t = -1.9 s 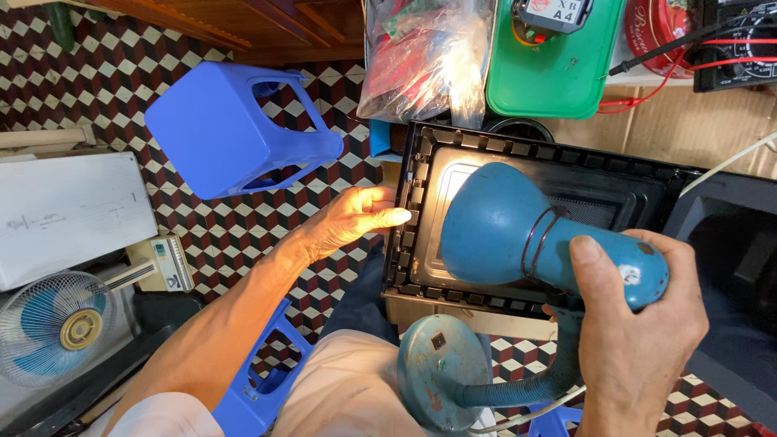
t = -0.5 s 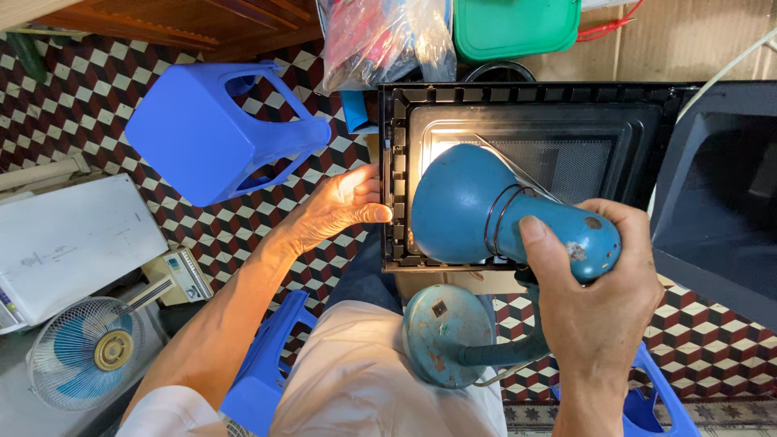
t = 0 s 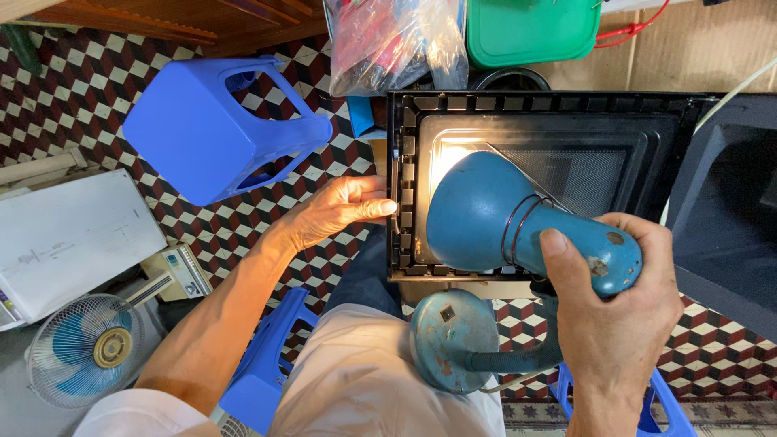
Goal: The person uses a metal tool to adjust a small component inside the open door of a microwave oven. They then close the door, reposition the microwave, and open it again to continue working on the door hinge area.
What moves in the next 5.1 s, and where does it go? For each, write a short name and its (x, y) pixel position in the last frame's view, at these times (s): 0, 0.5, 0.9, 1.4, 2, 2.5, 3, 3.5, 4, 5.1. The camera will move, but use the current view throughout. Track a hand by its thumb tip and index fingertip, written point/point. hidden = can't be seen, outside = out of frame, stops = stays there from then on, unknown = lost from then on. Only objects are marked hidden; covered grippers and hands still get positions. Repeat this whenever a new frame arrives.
blue desk lamp: (516, 228) (516, 224) (509, 232) (522, 241) (523, 253) (513, 266) (552, 266) (551, 289) (515, 281) (448, 315)
black microwave door: (540, 180) (541, 181) (553, 181) (567, 184) (556, 191) (528, 184) (512, 218) stops
left hand: (390, 207)/(411, 187) (396, 212)/(396, 206) (403, 211)/(397, 206) (412, 211)/(411, 200) (414, 210)/(385, 211) (397, 201)/(414, 193) (396, 167)/(395, 124) (400, 224)/(415, 117) (407, 180)/(432, 103) (402, 196)/(421, 192)
right hand: (551, 233)/(598, 227) (551, 228)/(594, 225) (533, 244)/(589, 230) (543, 258)/(603, 250) (544, 271)/(605, 274) (538, 291)/(596, 290) (578, 300)/(650, 301) (549, 338)/(626, 339) (493, 343)/(565, 329) (434, 355)/(492, 417)

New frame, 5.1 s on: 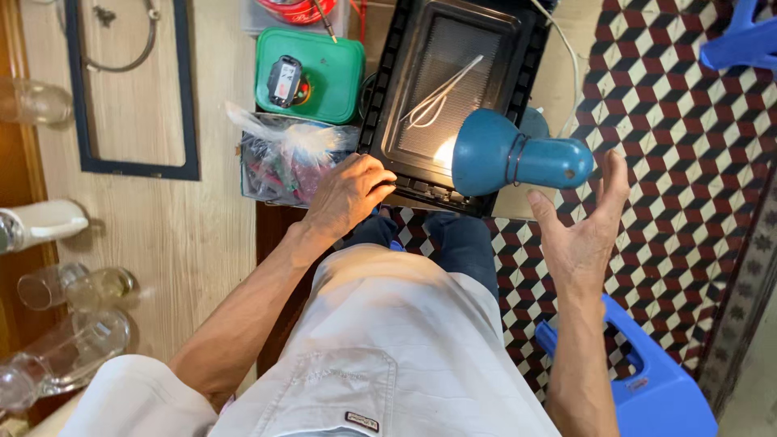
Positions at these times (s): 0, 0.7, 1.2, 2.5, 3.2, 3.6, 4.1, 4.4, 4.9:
left hand: (390, 191)/(391, 176) (396, 200)/(395, 191) (395, 210)/(396, 203) (380, 219)/(404, 187) (390, 225)/(411, 189) (439, 233)/(447, 222) (434, 228)/(437, 218) (430, 230)/(436, 221) (418, 231)/(426, 223)
right hand: (533, 197)/(612, 154) (476, 220)/(483, 212) (466, 238)/(472, 232) (421, 236)/(445, 225) (434, 245)/(454, 234) (465, 239)/(456, 223) (463, 237)/(453, 222) (462, 237)/(451, 224) (444, 239)/(433, 225)

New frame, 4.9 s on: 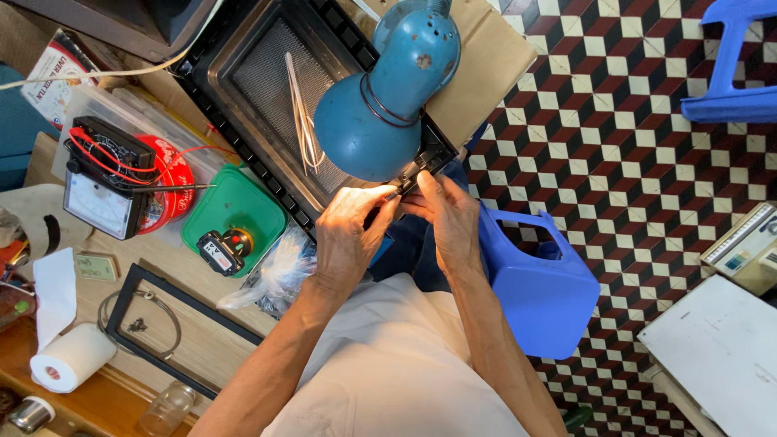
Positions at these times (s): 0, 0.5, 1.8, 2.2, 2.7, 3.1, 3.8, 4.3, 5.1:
left hand: (393, 201)/(389, 188) (391, 210)/(385, 198) (390, 210)/(380, 190) (358, 241)/(317, 187) (364, 226)/(333, 179) (369, 224)/(351, 197) (367, 217)/(357, 204) stops
right hand: (426, 177)/(411, 175) (424, 179)/(410, 176) (435, 166)/(419, 169) (417, 167)/(400, 173) (424, 159)/(410, 163) stops

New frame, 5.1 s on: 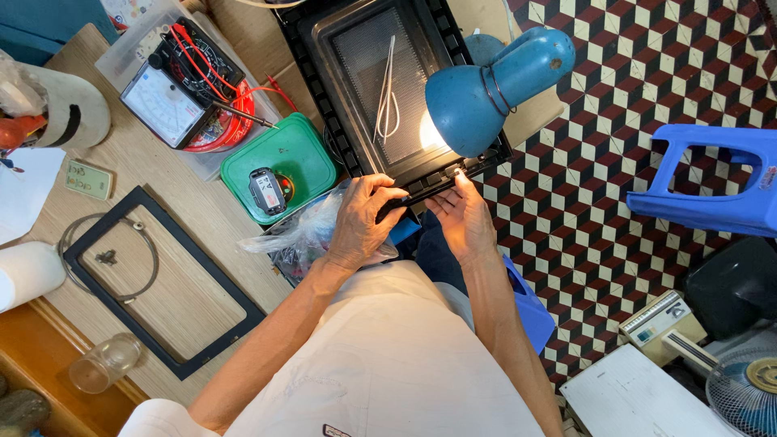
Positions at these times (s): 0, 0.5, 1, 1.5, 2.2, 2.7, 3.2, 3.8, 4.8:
blue desk lamp: (492, 93) (492, 93) (492, 93) (492, 93) (467, 56) outside outside outside outside
long metal forceps: (387, 93) (385, 79) (381, 59) (264, 122) (189, 216) (168, 250) stops
left hand: (404, 212)/(403, 195) (390, 113)/(372, 96) (384, 80)/(367, 76) (289, 152)/(287, 142) (196, 219)/(162, 222) (257, 220)/(218, 233) (227, 184)/(190, 185) (11, 248)/outside outside
right hand: (462, 174)/(443, 177) (472, 173)/(442, 176) (601, 145)/(572, 137) (630, 84)/(604, 82) (520, 57)/(480, 8) outside unknown

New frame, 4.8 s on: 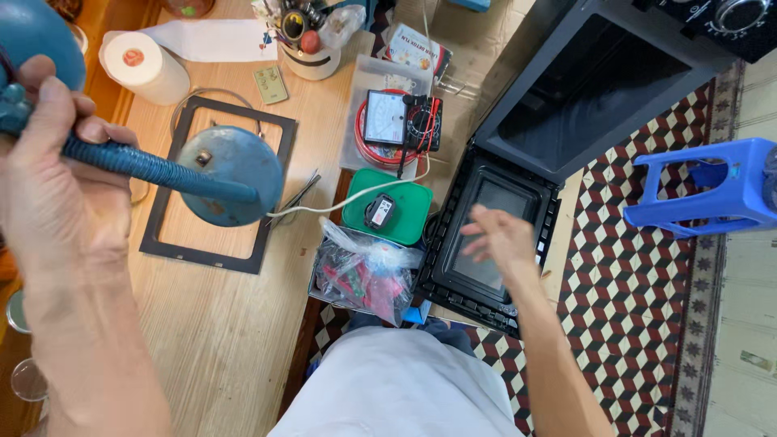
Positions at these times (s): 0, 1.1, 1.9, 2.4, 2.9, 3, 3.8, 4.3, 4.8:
blue desk lamp: (73, 134) (73, 109) (448, 183) (471, 209) (437, 170) (430, 166) (402, 164) stops
small black labelled motor: (380, 211) (374, 200) (482, 234) (565, 288) (576, 272) (577, 262) (620, 263) (708, 267) outside
left hand: (60, 95)/(49, 84) (24, 170)/(32, 173) (428, 189)/(413, 166) (453, 220)/(435, 187) (404, 174)/(385, 157) (395, 174)/(370, 153) (560, 248)/(568, 246) (625, 256)/(637, 250) (672, 237)/(641, 202)
right hand: (481, 206)/(473, 214) (356, 201)/(386, 183) (468, 221)/(492, 210) (553, 283)/(582, 275) (562, 271)/(588, 262) (563, 263)/(585, 253) (612, 276)/(625, 241) (698, 281)/(710, 246) (765, 196)/(742, 160)

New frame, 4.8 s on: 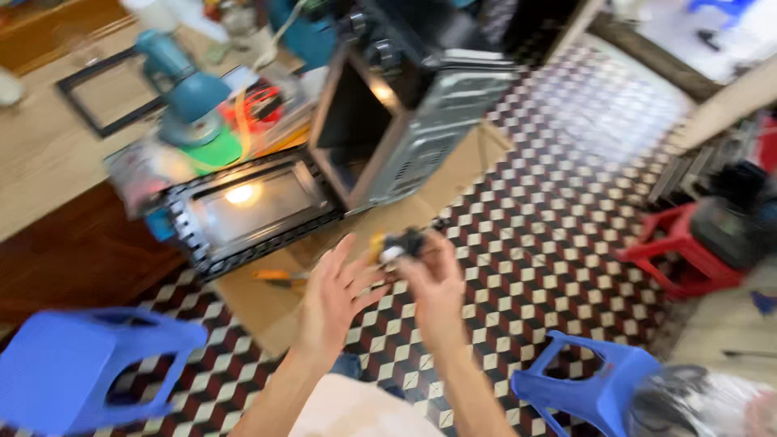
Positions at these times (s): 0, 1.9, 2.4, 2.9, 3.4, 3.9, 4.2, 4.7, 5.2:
small black labelled motor: (401, 246) hidden hidden (327, 19) stops
black microwave door: (253, 210) (253, 210) (253, 210) (230, 195) (222, 186) (214, 166) (214, 135) (239, 125) (303, 114)
left hand: (324, 265)/(350, 247) (168, 321)/(166, 325) (158, 256)/(166, 271) (189, 240)/(203, 252) (179, 241)/(186, 259) (191, 227)/(180, 253) (211, 197)/(187, 216) (237, 178)/(232, 180) (333, 116)/(315, 119)

